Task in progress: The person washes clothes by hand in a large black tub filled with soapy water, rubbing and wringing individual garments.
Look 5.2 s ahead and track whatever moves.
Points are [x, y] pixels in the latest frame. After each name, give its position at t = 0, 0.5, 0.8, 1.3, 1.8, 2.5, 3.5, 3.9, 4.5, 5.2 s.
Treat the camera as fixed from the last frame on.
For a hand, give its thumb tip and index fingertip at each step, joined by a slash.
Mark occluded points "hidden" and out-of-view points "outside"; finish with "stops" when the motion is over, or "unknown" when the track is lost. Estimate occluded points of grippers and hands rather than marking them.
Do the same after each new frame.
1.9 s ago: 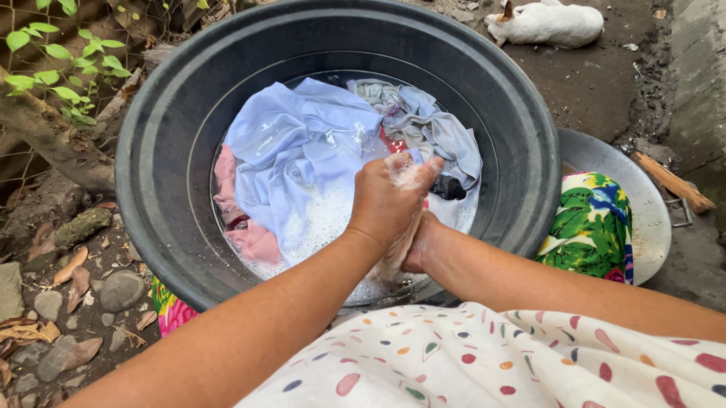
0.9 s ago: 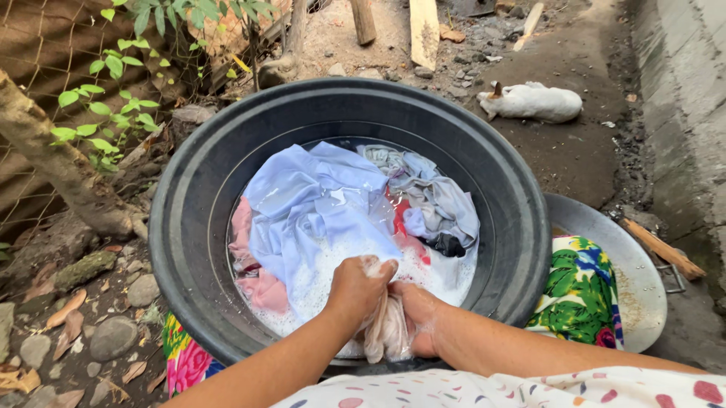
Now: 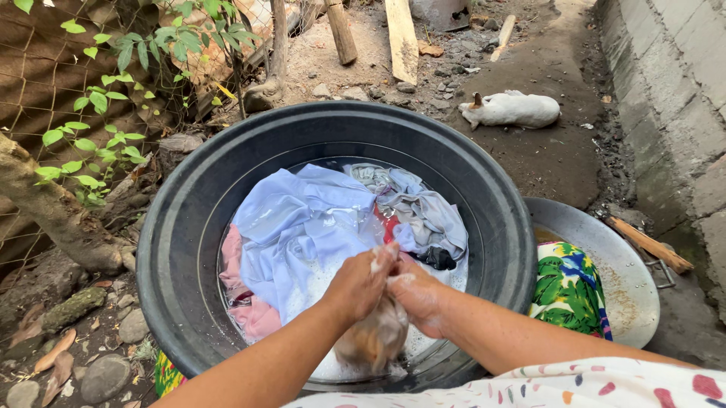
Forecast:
beige wet garment: [374, 331] [368, 306] [369, 306] [370, 313] [371, 315] [370, 317] [372, 314] [375, 302] [356, 256] [380, 299]
left hand: [388, 246]/[392, 261] [372, 205]/[376, 232] [374, 219]/[372, 246] [375, 229]/[372, 255] [375, 235]/[371, 262] [375, 240]/[371, 266] [454, 174]/[428, 200] [391, 182]/[389, 199] [352, 113]/[355, 136] [434, 169]/[423, 200]
right hand: [371, 280]/[361, 271] [377, 285]/[371, 290] [387, 268]/[374, 278] [384, 275]/[369, 279] [384, 279]/[372, 288] [382, 281]/[369, 289] [390, 194]/[359, 218] [374, 220]/[353, 227] [364, 224]/[362, 241] [374, 201]/[349, 219]

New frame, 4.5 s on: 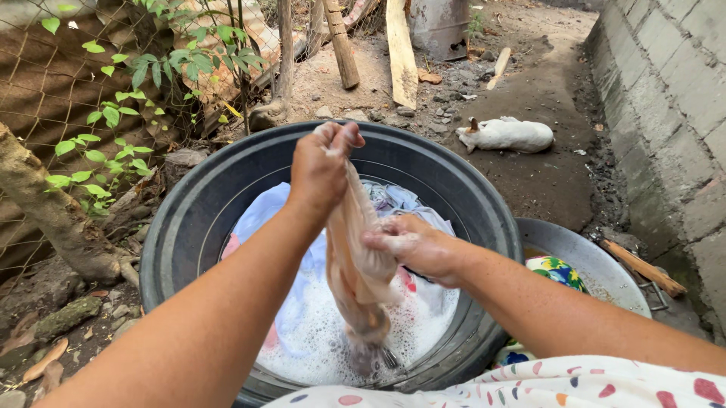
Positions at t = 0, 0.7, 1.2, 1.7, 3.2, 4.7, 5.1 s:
beige wet garment: [357, 258] [378, 300] [360, 303] [365, 289] [361, 303] [362, 299] [372, 286]
left hand: [357, 127]/[359, 148] [430, 178]/[420, 207] [389, 190]/[384, 211] [371, 178]/[376, 191] [384, 201]/[379, 212] [400, 164]/[394, 191] [357, 201]/[355, 197]
right hand: [365, 229]/[363, 246] [375, 209]/[351, 225] [366, 228]/[345, 235] [378, 223]/[366, 227] [366, 218]/[351, 228] [373, 199]/[357, 213] [374, 202]/[364, 214]

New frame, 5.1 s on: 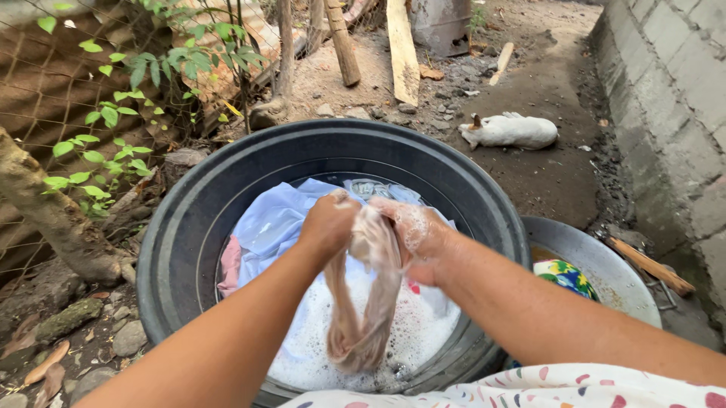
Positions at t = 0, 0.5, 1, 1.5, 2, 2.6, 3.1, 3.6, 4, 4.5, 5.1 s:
beige wet garment: [372, 289] [363, 256] [385, 299] [368, 310] [371, 261] [385, 214] [360, 286] [363, 268] [357, 229] [383, 284] [378, 290]
left hand: [357, 202]/[354, 198] [369, 147]/[369, 161] [447, 180]/[430, 206] [419, 184]/[405, 207] [367, 167]/[369, 176] [367, 171]/[350, 177] [400, 142]/[391, 174] [356, 184]/[356, 188] [349, 121]/[355, 136] [453, 170]/[449, 181] [443, 166]/[422, 195]
right hand: [373, 204]/[363, 216] [384, 214]/[373, 232] [393, 178]/[360, 192] [375, 208]/[352, 217] [374, 169]/[367, 177] [436, 134]/[405, 152] [373, 174]/[357, 196] [368, 179]/[361, 195] [378, 214]/[371, 233] [405, 167]/[383, 180] [379, 180]/[363, 196]

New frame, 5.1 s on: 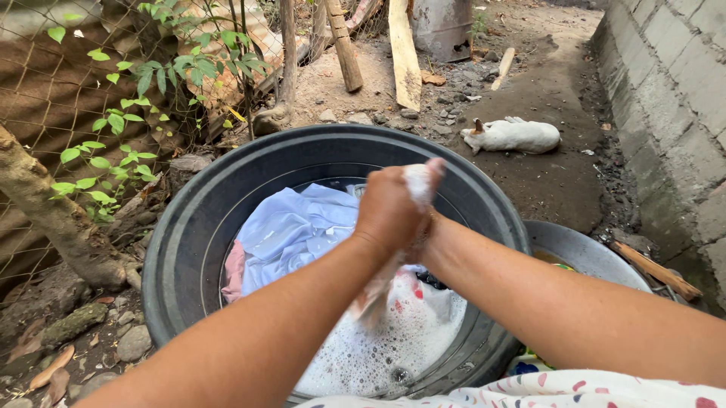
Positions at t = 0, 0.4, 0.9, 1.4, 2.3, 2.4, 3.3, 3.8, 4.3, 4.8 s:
beige wet garment: [377, 289] [371, 276] [371, 270] [370, 283] [375, 243] [388, 245] [377, 298] [378, 314] [382, 330] [378, 325]
left hand: [441, 166]/[420, 195] [392, 157]/[382, 184] [392, 167]/[384, 194] [380, 192]/[382, 204] [359, 213]/[354, 211] [391, 185]/[383, 180] [427, 172]/[419, 204] [442, 185]/[431, 214] [450, 219]/[437, 226] [446, 208]/[432, 223]
right hand: [378, 180]/[362, 197] [374, 179]/[360, 194] [369, 194]/[355, 208] [368, 199]/[354, 212] [437, 160]/[417, 179] [411, 177]/[393, 190] [379, 210]/[352, 226] [389, 215]/[358, 229] [382, 212]/[354, 226] [379, 211]/[356, 225]

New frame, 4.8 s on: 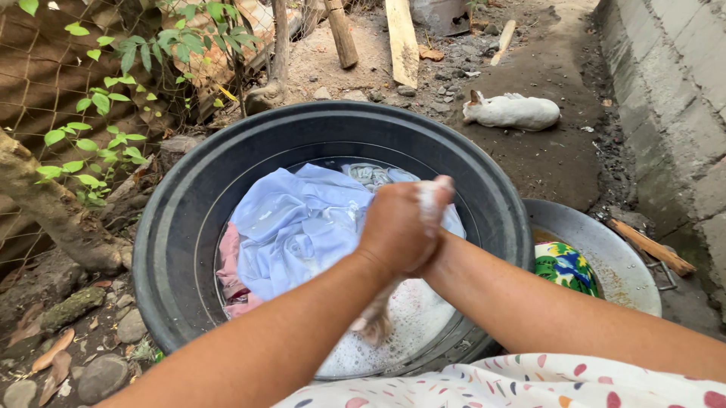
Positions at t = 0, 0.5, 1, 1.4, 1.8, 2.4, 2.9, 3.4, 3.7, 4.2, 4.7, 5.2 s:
beige wet garment: [377, 312] [373, 319] [371, 256] [359, 243] [396, 252] [371, 296] [376, 298] [377, 300] [375, 275] [370, 270] [350, 230] [378, 236]
left hand: [446, 192]/[431, 207] [451, 179]/[438, 204] [368, 181]/[377, 179] [362, 141]/[363, 155] [449, 172]/[436, 171] [444, 170]/[426, 201] [452, 175]/[434, 196] [449, 170]/[431, 182] [420, 147]/[409, 177] [371, 185]/[360, 203] [339, 111]/[348, 113] [380, 198]/[350, 206]
right hand: [377, 196]/[353, 210] [365, 206]/[346, 221] [376, 177]/[365, 183] [383, 206]/[372, 231] [404, 168]/[376, 187] [380, 186]/[354, 207] [381, 185]/[357, 203] [380, 182]/[357, 199] [377, 186]/[354, 203] [370, 186]/[355, 200] [356, 200]/[362, 221] [431, 136]/[410, 152]

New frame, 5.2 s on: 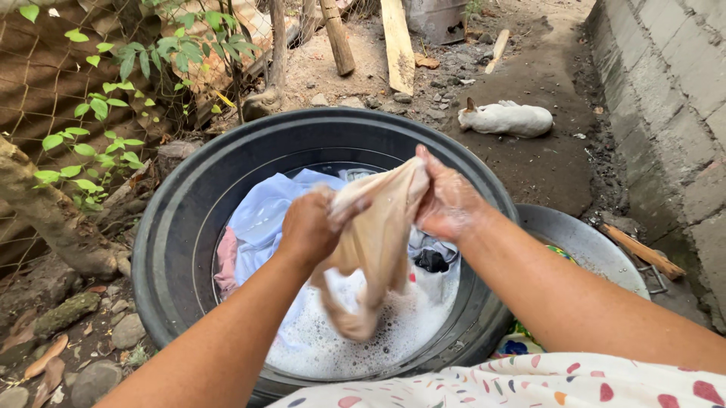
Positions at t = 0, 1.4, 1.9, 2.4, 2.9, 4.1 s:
beige wet garment: [372, 238] [369, 288] [373, 287] [375, 289] [381, 286] [369, 298]
left hand: [374, 202]/[345, 210] [415, 165]/[404, 191] [380, 199]/[379, 209] [365, 213]/[362, 223] [378, 228]/[375, 244] [410, 164]/[396, 198]
right hand: [423, 142]/[403, 157] [380, 196]/[362, 211] [385, 200]/[366, 217] [386, 206]/[368, 224] [414, 196]/[395, 211] [385, 210]/[365, 224]

